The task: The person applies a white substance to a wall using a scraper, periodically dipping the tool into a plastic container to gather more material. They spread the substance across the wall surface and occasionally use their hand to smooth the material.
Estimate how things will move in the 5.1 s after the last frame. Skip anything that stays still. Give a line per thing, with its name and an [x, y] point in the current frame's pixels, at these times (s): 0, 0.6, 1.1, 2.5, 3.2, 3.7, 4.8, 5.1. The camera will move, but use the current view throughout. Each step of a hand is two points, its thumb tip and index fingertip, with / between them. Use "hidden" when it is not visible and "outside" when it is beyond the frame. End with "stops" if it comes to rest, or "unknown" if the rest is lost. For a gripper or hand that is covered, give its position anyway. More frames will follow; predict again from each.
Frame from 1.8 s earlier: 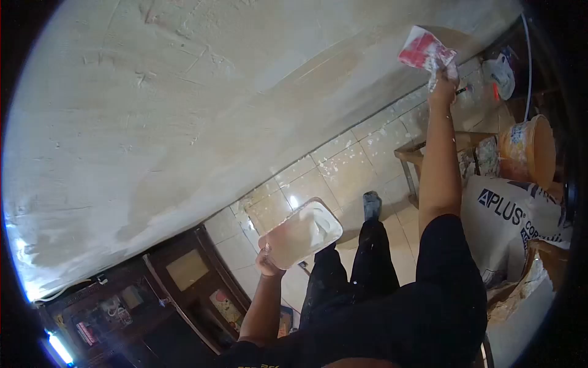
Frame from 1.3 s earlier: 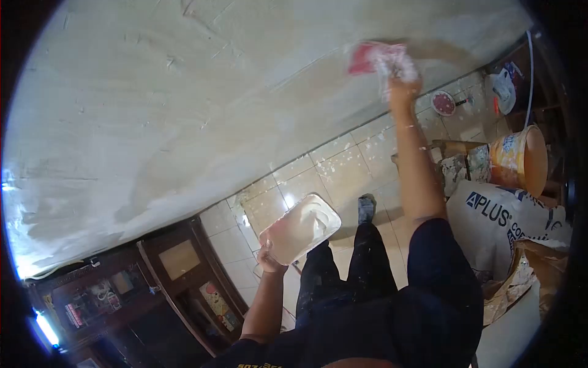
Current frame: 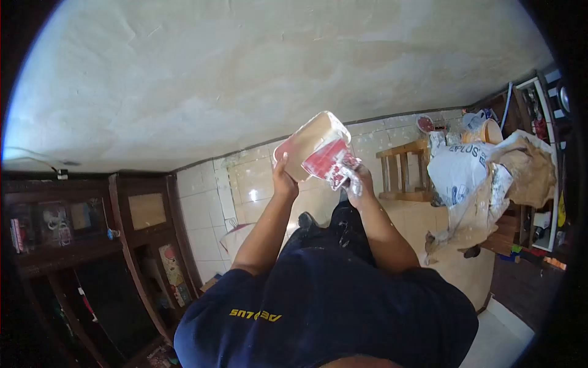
red plastic scraper: [331, 163] [278, 187] [291, 188] [273, 196] [378, 76] [395, 81] [386, 79] [369, 72]
pink rectangular plastic container: [309, 145] [259, 178] [238, 203] [252, 184] [325, 130] [316, 132] [313, 142] [322, 142]
left hand: [287, 154]/[292, 143] [235, 188]/[245, 176] [224, 209]/[220, 201] [237, 184]/[252, 171] [301, 136]/[306, 126] [295, 135]/[299, 128] [290, 142]/[298, 137] [299, 140]/[306, 136]
right hand: [347, 165]/[347, 159] [300, 203]/[296, 196] [295, 179]/[304, 163] [309, 211]/[297, 183] [385, 82]/[383, 82] [397, 89]/[394, 87] [392, 87]/[392, 84] [378, 81]/[380, 80]

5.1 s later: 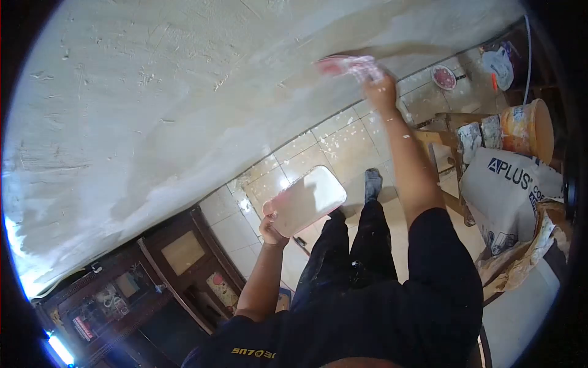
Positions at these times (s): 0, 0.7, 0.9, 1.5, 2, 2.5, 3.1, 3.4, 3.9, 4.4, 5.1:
red plastic scraper: [345, 65] [393, 45] [375, 74] [415, 53] [283, 96] [277, 135] [384, 131] [344, 280] [274, 317] [220, 315] [222, 310]
pink rectangular plastic container: [304, 201] [311, 209] [310, 211] [304, 217] [302, 220] [304, 221] [311, 218] [321, 230] [275, 278] [232, 293] [230, 284]
left hand: [273, 216]/[283, 197] [278, 224]/[288, 206] [279, 224]/[289, 206] [274, 231]/[283, 216] [274, 235]/[281, 220] [275, 233]/[283, 219] [271, 236]/[282, 211] [275, 243]/[286, 219] [236, 281]/[253, 257] [208, 291]/[212, 275] [205, 281]/[213, 267]
right hand: [364, 77]/[367, 73] [400, 63]/[403, 66] [387, 89]/[386, 85] [415, 77]/[417, 72] [305, 103]/[308, 95] [291, 131]/[289, 128] [409, 154]/[409, 147] [393, 285]/[392, 268] [296, 327]/[289, 313] [232, 328]/[226, 316] [227, 319]/[226, 307]

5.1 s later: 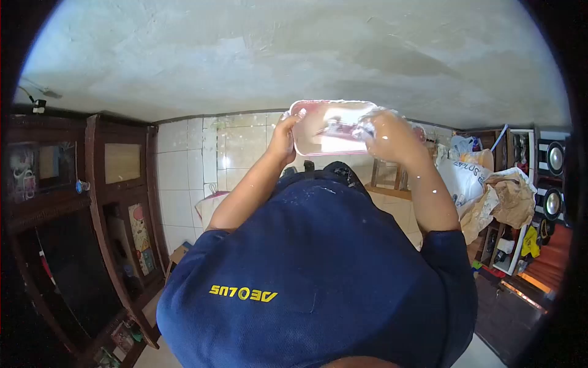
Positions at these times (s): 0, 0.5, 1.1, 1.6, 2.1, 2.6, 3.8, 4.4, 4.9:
red plastic scraper: [345, 132] [386, 114] [431, 98] [445, 78] [454, 58] [438, 50] [468, 72] [443, 46] [413, 33]
pink rectangular plastic container: [331, 127] [339, 119] [382, 99] [412, 81] [407, 83] [386, 103] [378, 111] [382, 108] [375, 113]
left hand: [300, 116]/[312, 110] [317, 105]/[331, 102] [361, 83]/[371, 82] [396, 67]/[400, 68] [390, 73]/[390, 71] [370, 97]/[368, 89] [361, 104]/[361, 97] [364, 102]/[361, 93] [358, 106]/[356, 99]
right hand: [369, 131]/[368, 122] [400, 125]/[412, 98] [442, 126]/[443, 116] [455, 94]/[457, 90] [460, 71]/[460, 72] [450, 64]/[450, 64] [470, 83]/[469, 84] [453, 60]/[453, 61] [430, 52]/[431, 53]

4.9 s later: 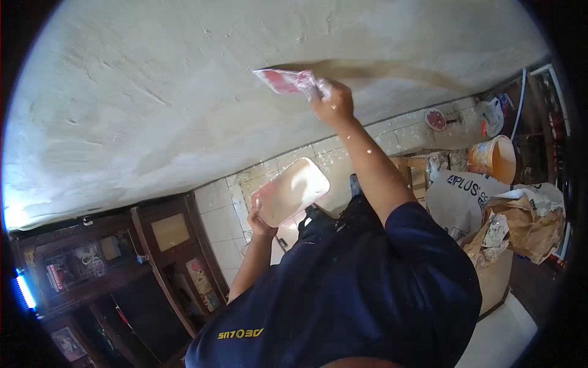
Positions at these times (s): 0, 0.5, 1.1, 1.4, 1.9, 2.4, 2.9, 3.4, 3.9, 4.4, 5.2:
red plastic scraper: [283, 81] [292, 90] [353, 65] [344, 65] [340, 119] [263, 123] [426, 52] [353, 89] [418, 74] [438, 59] [299, 304]
pink rectangular plastic container: [289, 192] [287, 195] [285, 197] [284, 196] [293, 182] [280, 193] [265, 196] [284, 180] [309, 171] [320, 189] [303, 293]
left hand: [259, 203]/[267, 186] [257, 208]/[265, 190] [254, 210]/[264, 191] [255, 210]/[261, 190] [260, 197]/[268, 177] [251, 210]/[257, 193] [239, 211]/[246, 194] [253, 194]/[260, 177] [277, 182]/[284, 166] [287, 203]/[294, 185] [278, 298]/[287, 284]
right hand: [320, 86]/[325, 84] [319, 94]/[324, 93] [372, 85]/[373, 86] [361, 77]/[365, 77] [368, 131]/[365, 110] [284, 124]/[288, 111] [432, 69]/[439, 65] [371, 98]/[374, 89] [425, 91]/[427, 91] [441, 74]/[443, 73] [307, 308]/[303, 301]

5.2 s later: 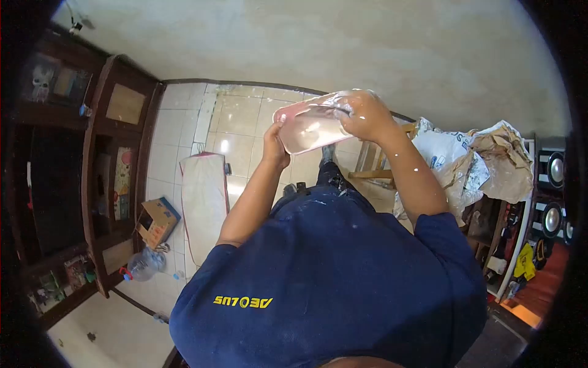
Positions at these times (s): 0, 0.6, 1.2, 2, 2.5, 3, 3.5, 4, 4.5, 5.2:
red plastic scraper: [329, 109] [319, 112] [381, 65] [406, 31] [406, 37] [403, 39] [431, 43] [439, 39] [449, 39] [446, 42]
pink rectangular plastic container: [315, 125] [304, 122] [342, 72] [376, 24] [364, 28] [369, 27] [390, 33] [396, 39] [381, 46] [369, 56]
left hand: [283, 118]/[297, 112] [271, 118]/[286, 112] [316, 60]/[327, 57] [360, 13]/[370, 17] [345, 11]/[356, 17] [355, 12]/[364, 19] [374, 21]/[382, 26] [385, 35]/[387, 38] [372, 41]/[369, 43] [359, 50]/[356, 49]
right hand: [341, 114]/[337, 107] [333, 115]/[336, 106] [401, 81]/[400, 70] [421, 46]/[426, 40] [406, 49]/[404, 52] [409, 52]/[406, 51] [435, 53]/[437, 50] [443, 43]/[445, 42] [452, 44]/[456, 45] [450, 48]/[453, 49]

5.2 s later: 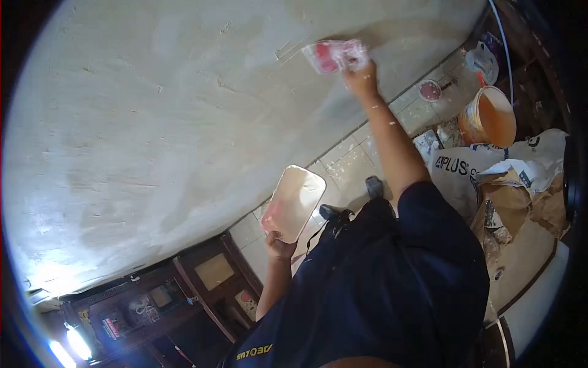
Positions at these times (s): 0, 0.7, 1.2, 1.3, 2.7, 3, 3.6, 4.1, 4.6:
red plastic scraper: [331, 56] [383, 36] [318, 42] [378, 17] [386, 39] [246, 145] [315, 141] [320, 69] [333, 85]
pink rectangular plastic container: [294, 203] [293, 206] [297, 205] [296, 207] [294, 228] [291, 240] [283, 260] [296, 247] [301, 228]
left hand: [277, 231]/[280, 208] [277, 234]/[280, 210] [279, 233]/[282, 208] [278, 235]/[282, 211] [284, 256]/[284, 234] [278, 265]/[280, 243] [273, 283]/[275, 262] [286, 271]/[287, 250] [290, 257]/[290, 235]
right hand: [342, 57]/[348, 48] [383, 44]/[389, 40] [332, 45]/[334, 37] [382, 28]/[384, 26] [397, 56]/[395, 49] [267, 133]/[267, 122] [335, 146]/[334, 139] [337, 70]/[340, 66] [350, 95]/[348, 87]

